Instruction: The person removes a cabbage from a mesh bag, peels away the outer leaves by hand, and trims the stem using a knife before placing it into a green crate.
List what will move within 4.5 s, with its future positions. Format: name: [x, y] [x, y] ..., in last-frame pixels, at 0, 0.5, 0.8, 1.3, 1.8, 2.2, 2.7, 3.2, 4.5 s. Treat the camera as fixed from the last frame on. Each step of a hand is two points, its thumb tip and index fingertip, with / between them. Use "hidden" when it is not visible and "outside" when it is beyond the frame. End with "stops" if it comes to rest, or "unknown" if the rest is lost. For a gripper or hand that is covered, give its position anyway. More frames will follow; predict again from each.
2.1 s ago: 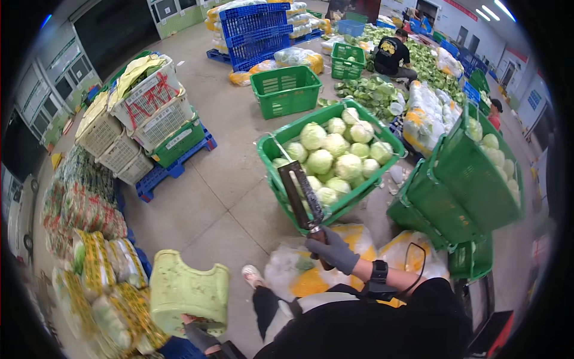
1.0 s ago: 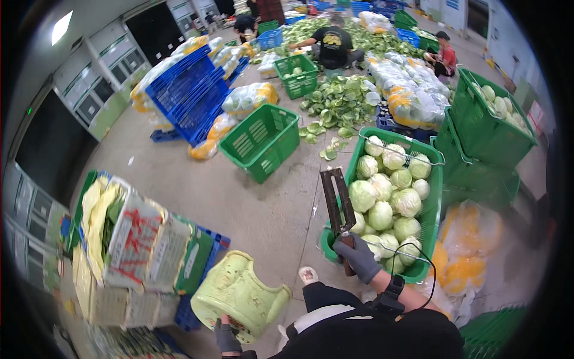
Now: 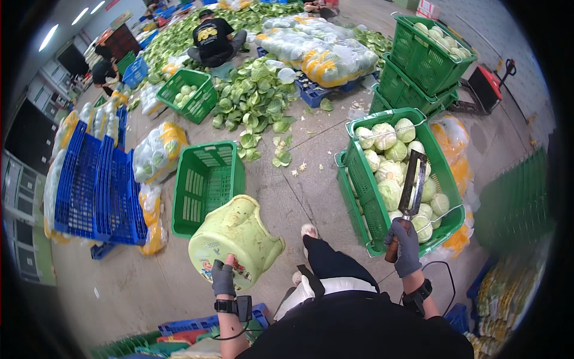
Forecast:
light green plastic stool: [233, 242] [233, 146] [237, 111] [284, 78] [310, 100] [305, 123] [303, 127] stops
slotted knife with wooden handle: [408, 202] [370, 103] [351, 74] [361, 52] [365, 58] [353, 73] [352, 54] [355, 43] [362, 86]
left hand: [231, 256]/[231, 261] [219, 146]/[220, 156] [228, 102]/[227, 109] [288, 71]/[281, 75] [316, 95]/[308, 96] [310, 119]/[306, 119] [272, 89]/[269, 90] [259, 76]/[258, 83] [262, 94]/[262, 104]
right hand: [394, 224]/[392, 224] [358, 118]/[359, 122] [339, 82]/[340, 87] [347, 56]/[349, 61] [354, 58]/[356, 62] [342, 73]/[344, 76] [343, 55]/[344, 59] [346, 46]/[350, 50] [352, 85]/[354, 91]

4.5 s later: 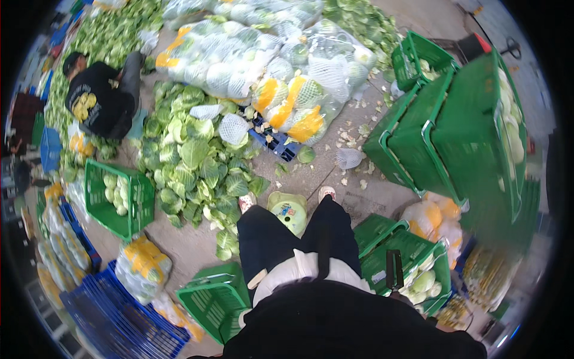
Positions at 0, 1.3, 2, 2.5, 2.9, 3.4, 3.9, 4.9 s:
slotted knife with wooden handle: [395, 272] [337, 186] [314, 92] [324, 80] [325, 75] [325, 63] [315, 84] [375, 144]
empty green crate: [215, 299] [215, 299] [215, 299] [215, 299] [215, 299] [223, 298] [221, 287] [235, 244]
white foam net sleeve: [233, 129] [233, 129] [235, 127] [226, 116] [229, 134] stops
left hand: [263, 315]/[263, 309] [263, 278]/[263, 284] [232, 145]/[232, 124] [216, 119]/[205, 113] [183, 213]/[171, 221] [227, 282]/[225, 288] [207, 253]/[205, 258] [327, 195]/[324, 189]
right hand: [384, 296]/[384, 301] [352, 202]/[355, 197] [318, 107]/[320, 98] [329, 102]/[333, 91] [329, 91]/[331, 82] [333, 82]/[334, 76] [317, 105]/[320, 96] [361, 161]/[370, 156]

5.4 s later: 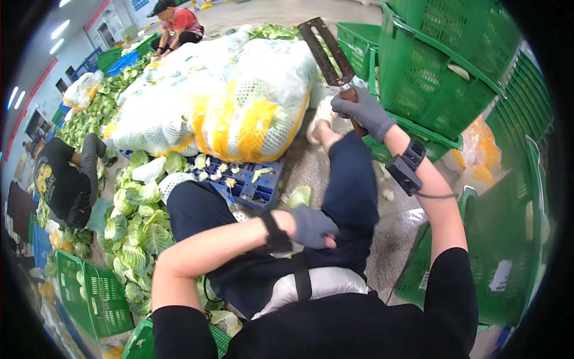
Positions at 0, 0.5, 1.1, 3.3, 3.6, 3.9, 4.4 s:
slotted knife with wooden handle: [334, 67] [283, 79] [270, 98] [211, 83] [212, 83] [208, 91] [208, 91]
left hand: [331, 245]/[326, 239] [205, 195]/[199, 197] [264, 295]/[240, 294] [214, 108]/[204, 104] [216, 109]/[219, 94] [222, 124]/[223, 118] [219, 138]/[231, 119]
right hand: [333, 102]/[339, 100] [281, 102]/[281, 104] [262, 104]/[263, 108] [264, 117]/[273, 109] [262, 115]/[267, 109] [263, 111]/[270, 111] [245, 132]/[251, 125]

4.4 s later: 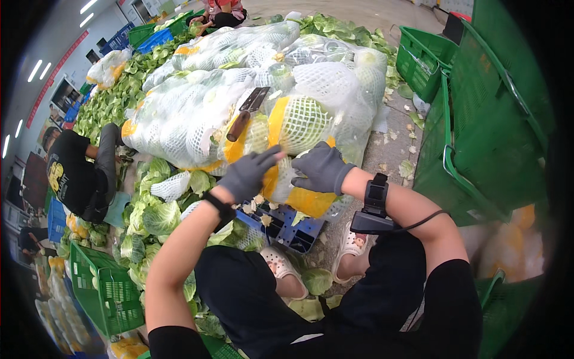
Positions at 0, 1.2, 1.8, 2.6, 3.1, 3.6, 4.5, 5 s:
green cabbage: [311, 180] [321, 176] [322, 163] [326, 187] [334, 197] [352, 233] [341, 215] [306, 238]
white foam net sleeve: [311, 180] [318, 169] [316, 160] [324, 189] [334, 191] [341, 226] [312, 232] [335, 251]
clear cabbage bag with yellow tape: [309, 133] [306, 136] [308, 125] [305, 121] stops
left hand: [259, 178]/[277, 158] [304, 167]/[309, 182] [322, 181]/[302, 166] [312, 167]/[303, 165] [298, 167]/[301, 169] [333, 211]/[332, 191] [302, 208]/[290, 201] [291, 207]/[295, 207]
right hand: [295, 181]/[303, 171] [329, 151]/[330, 149] [328, 135]/[325, 136] [341, 178]/[351, 166] [361, 195]/[346, 185] unknown

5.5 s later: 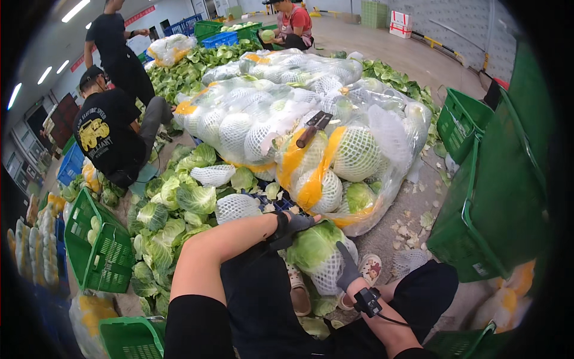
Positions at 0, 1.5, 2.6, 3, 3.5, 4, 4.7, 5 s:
green cabbage: [321, 254] [315, 242] [327, 239] [327, 239] [327, 239] [312, 241] [268, 236] [227, 229]
white foam net sleeve: [238, 209] [260, 176] [384, 131] [376, 163] [375, 186] [368, 187] stops
white foam net sleeve: [213, 175] [252, 172] [360, 120] [364, 163] [363, 188] [364, 187] hidden hidden
white foam net sleeve: [332, 267] [339, 268] [371, 135] [366, 165] [365, 191] [367, 190] hidden hidden
clear cabbage bag with yellow tape: [354, 162] [354, 162] [366, 172] [367, 158] [374, 167] [362, 168] stops
left hand: [326, 218]/[321, 231] [240, 183]/[243, 153] [348, 134]/[338, 95] [374, 183]/[389, 168] [363, 189]/[363, 184] [298, 222]/[288, 229] [259, 214]/[249, 167] [157, 227]/[195, 202]
right hand: [336, 254]/[332, 244] [332, 248]/[335, 249] [381, 195]/[391, 198] [389, 191]/[391, 192] [396, 177]/[400, 180] [334, 232]/[331, 239] unknown

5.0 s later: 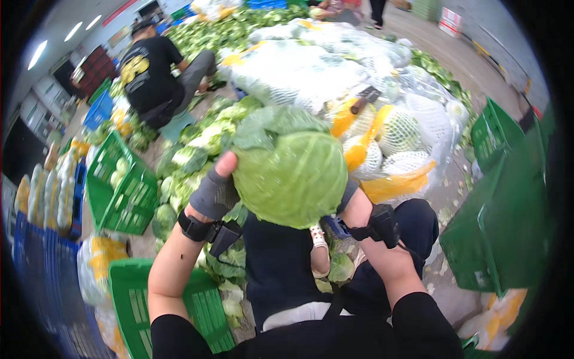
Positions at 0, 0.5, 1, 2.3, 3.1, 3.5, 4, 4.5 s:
green cabbage: [289, 169] [292, 158] [336, 149] [265, 163] [287, 174] [290, 161] [288, 167] [300, 150]
dark green outer cabbage leaf: [274, 126] [274, 117] [318, 100] hidden hidden hidden hidden hidden
green outer cabbage leaf: hidden hidden hidden [257, 127] [244, 133] [201, 175] stops
left hand: [227, 154]/[260, 140] [248, 169]/[227, 146] [303, 112]/[314, 111] [227, 158]/[246, 143] [261, 172]/[262, 163] [262, 147]/[253, 128] [267, 169]/[262, 161] [289, 184]/[265, 132]
right hand: [323, 139]/[291, 138] [358, 134]/[318, 128] [372, 163]/[342, 159] [330, 142]/[295, 148] [320, 160]/[299, 154] [332, 152]/[301, 144] [325, 156]/[298, 150] [345, 149]/[311, 141]

